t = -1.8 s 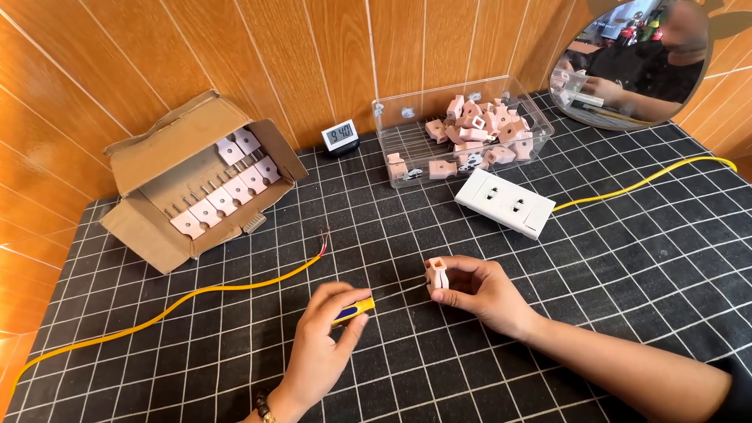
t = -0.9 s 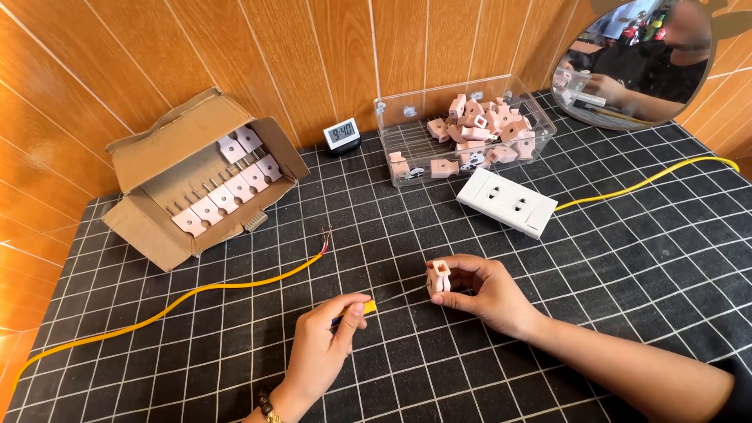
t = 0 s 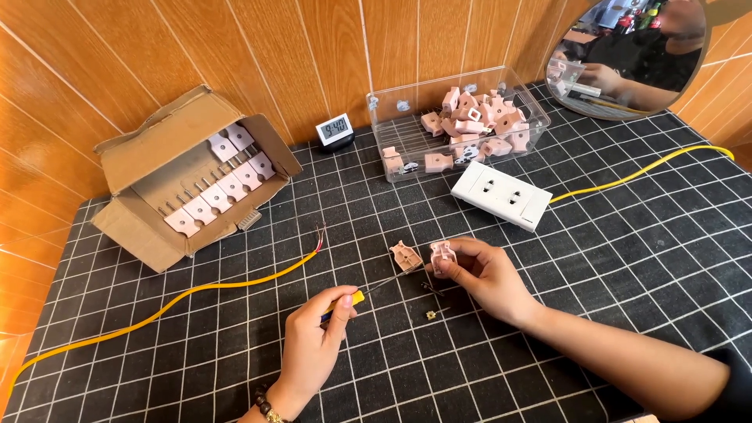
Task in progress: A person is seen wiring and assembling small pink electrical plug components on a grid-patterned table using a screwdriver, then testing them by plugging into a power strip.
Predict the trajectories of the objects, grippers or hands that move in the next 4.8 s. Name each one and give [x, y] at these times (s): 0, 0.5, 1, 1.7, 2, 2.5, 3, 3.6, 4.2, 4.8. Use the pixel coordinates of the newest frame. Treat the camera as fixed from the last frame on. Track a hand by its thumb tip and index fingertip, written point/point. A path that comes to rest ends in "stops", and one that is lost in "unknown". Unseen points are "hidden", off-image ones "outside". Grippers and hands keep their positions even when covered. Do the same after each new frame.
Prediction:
pink plug shell half, ribbed inside: [443, 257] [431, 244] [401, 255] [400, 254] [400, 252] [398, 250] [432, 215] stops
pink plug shell half: [405, 256] [405, 256] [405, 256] [403, 264] [404, 263] [399, 259] [433, 224] stops
metal plug prong: [428, 288] [428, 288] [428, 288] [428, 288] [428, 288] [428, 288] [428, 288] [424, 277] [421, 267] [420, 264]
right hand: [441, 265]/[431, 256] [443, 251]/[448, 246] [410, 254]/[415, 256] [408, 275]/[405, 269] [405, 277]/[401, 264] [400, 274]/[394, 260] [433, 235]/[428, 222] [427, 287]/[419, 280] [427, 256]/[416, 256] [425, 264]/[414, 264]

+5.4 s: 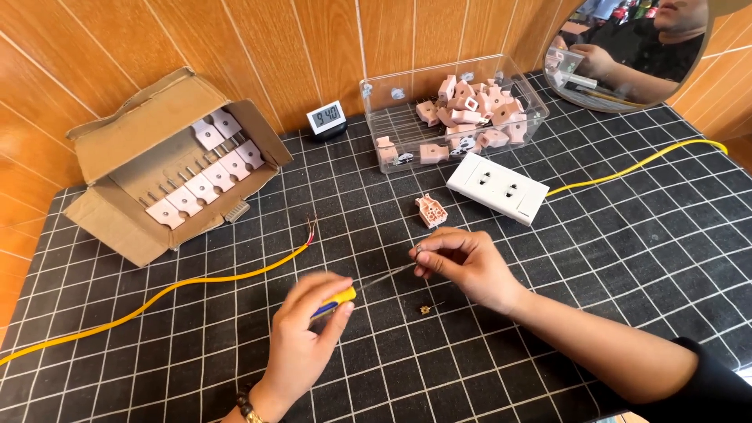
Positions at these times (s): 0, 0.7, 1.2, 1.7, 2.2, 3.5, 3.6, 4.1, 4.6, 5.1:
metal plug prong: [425, 309] [425, 309] [425, 309] [425, 309] [425, 309] [420, 296] [421, 282] [417, 307] [421, 309] [404, 269]
left hand: [349, 305]/[352, 282] [338, 300]/[349, 292] [346, 302]/[349, 282] [337, 297]/[347, 288] [342, 296]/[347, 284] [339, 301]/[347, 292] [340, 302]/[348, 293] [338, 300]/[346, 291] [338, 299]/[346, 292] [336, 300]/[337, 280]
right hand: [420, 260]/[411, 256] [419, 265]/[409, 260] [421, 264]/[412, 259] [420, 266]/[411, 262] [418, 262]/[410, 259] [428, 300]/[434, 298] [427, 292]/[437, 291] [427, 305]/[410, 306] [423, 314]/[417, 312] [422, 271]/[407, 272]

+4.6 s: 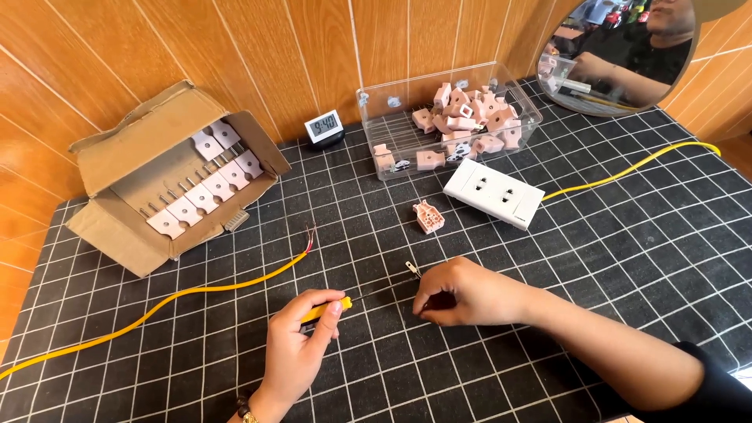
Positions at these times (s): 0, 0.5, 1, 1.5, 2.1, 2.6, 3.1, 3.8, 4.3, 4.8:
yellow and blue screwdriver: [343, 303] [336, 300] [346, 306] [344, 306] [347, 304] [347, 306] [346, 303] [343, 302] [346, 308] [382, 340]
metal plug prong: [421, 315] [403, 275] [422, 268] [419, 268] stops
left hand: [338, 306]/[346, 299] [336, 307]/[336, 287] [348, 313]/[351, 303] [345, 312]/[349, 304] [338, 305]/[350, 294] [349, 312]/[352, 298] [347, 311]/[354, 296] [346, 310]/[352, 294] [338, 305]/[346, 304] [386, 346]/[387, 334]
right hand: [422, 320]/[416, 318] [420, 277]/[405, 278] [421, 275]/[416, 277] [422, 272]/[416, 271] [418, 275]/[415, 276] [418, 275]/[415, 274] [420, 273]/[415, 272] [418, 276]/[414, 274] [416, 274]/[409, 273] [418, 272]/[412, 267]

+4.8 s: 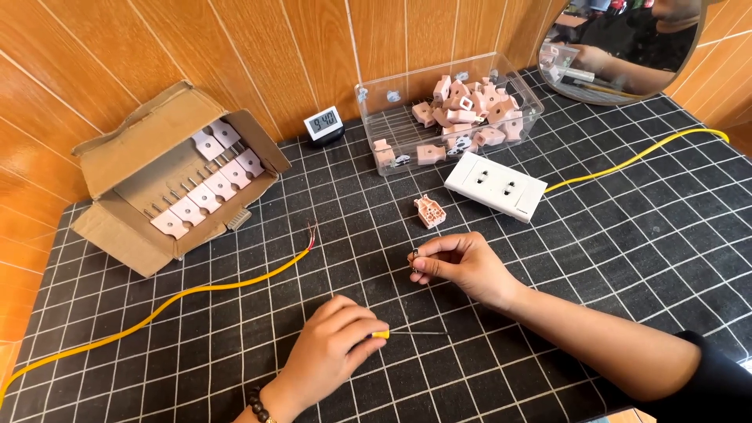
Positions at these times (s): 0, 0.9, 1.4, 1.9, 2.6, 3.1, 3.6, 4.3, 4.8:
yellow and blue screwdriver: [381, 335] [382, 336] [382, 336] [382, 336] [382, 336] [382, 336] [361, 312] [343, 304] [347, 307]
metal plug prong: [415, 262] [414, 262] [415, 261] [409, 281] [407, 283] [419, 253] stops
yellow cable with stripped end: [206, 288] [226, 315] [257, 327] [262, 326] [267, 325] [274, 316] [279, 317] [269, 319] [271, 318]
left hand: [386, 340]/[387, 328] [323, 305]/[323, 284] [355, 314]/[364, 293] [354, 318]/[372, 301] [360, 326]/[381, 309] [384, 341]/[384, 311] [358, 329]/[359, 301] [333, 309]/[344, 296] [339, 315]/[346, 300]
right hand: [417, 266]/[412, 261] [416, 266]/[410, 261] [416, 265]/[408, 260] [414, 281]/[403, 279] [414, 281]/[403, 276] [423, 251]/[414, 251] [422, 251]/[414, 248] [418, 255]/[411, 256] [418, 257]/[413, 256]

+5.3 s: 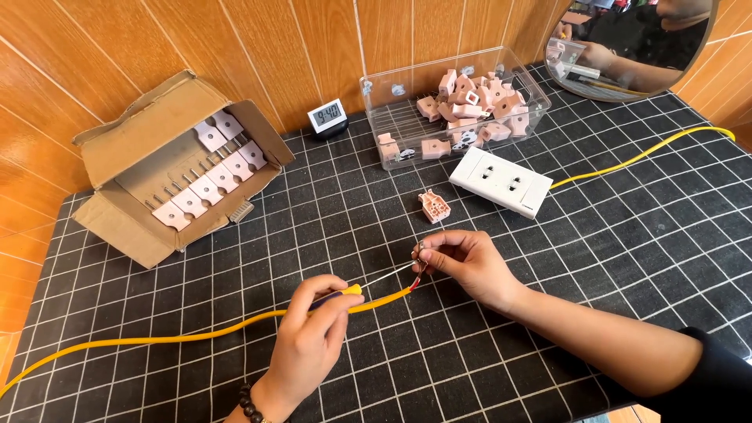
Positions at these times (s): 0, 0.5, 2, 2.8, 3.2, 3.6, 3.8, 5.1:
yellow and blue screwdriver: [351, 291] [350, 295] [352, 341] [353, 340] [355, 341] [357, 344] [357, 343] [353, 308]
metal plug prong: [421, 254] [420, 254] [408, 240] [406, 240] [409, 242] [410, 246] [410, 245] [404, 248]
left hand: [344, 305]/[359, 298] [341, 303]/[349, 287] [371, 317]/[366, 303] [372, 316]/[367, 303] [373, 318]/[369, 305] [375, 320]/[371, 310] [375, 319]/[371, 309] [367, 315]/[355, 280]
right hand: [422, 255]/[416, 254] [423, 257]/[417, 255] [429, 239]/[422, 236] [424, 257]/[425, 254] [425, 247]/[431, 244] [424, 251]/[421, 249] [426, 251]/[423, 249] [422, 259]/[413, 260]

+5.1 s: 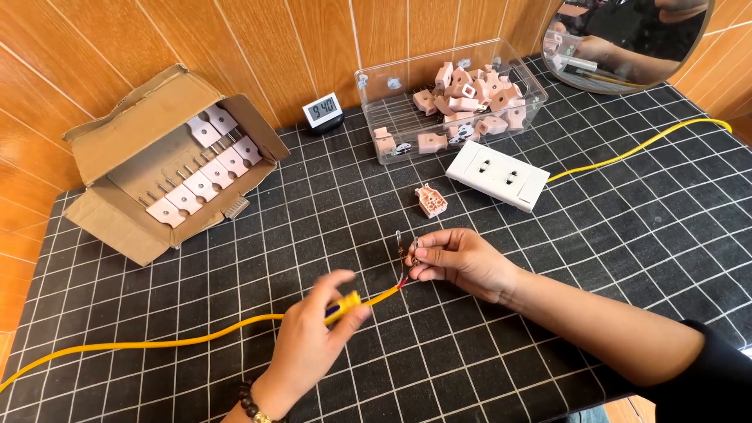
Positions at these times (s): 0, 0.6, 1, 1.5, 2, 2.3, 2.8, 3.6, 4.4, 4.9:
yellow and blue screwdriver: [349, 303] [341, 293] [339, 291] [342, 291] [347, 284] [345, 288] [349, 293] [352, 297] [326, 276] [322, 280]
left hand: [364, 310]/[351, 275] [334, 295]/[342, 293] [326, 284]/[341, 297] [333, 290]/[343, 297] [344, 299]/[352, 290] [345, 301]/[351, 295] [344, 302]/[344, 283] [351, 305]/[356, 285] [352, 297]/[350, 278] [368, 311]/[372, 295]

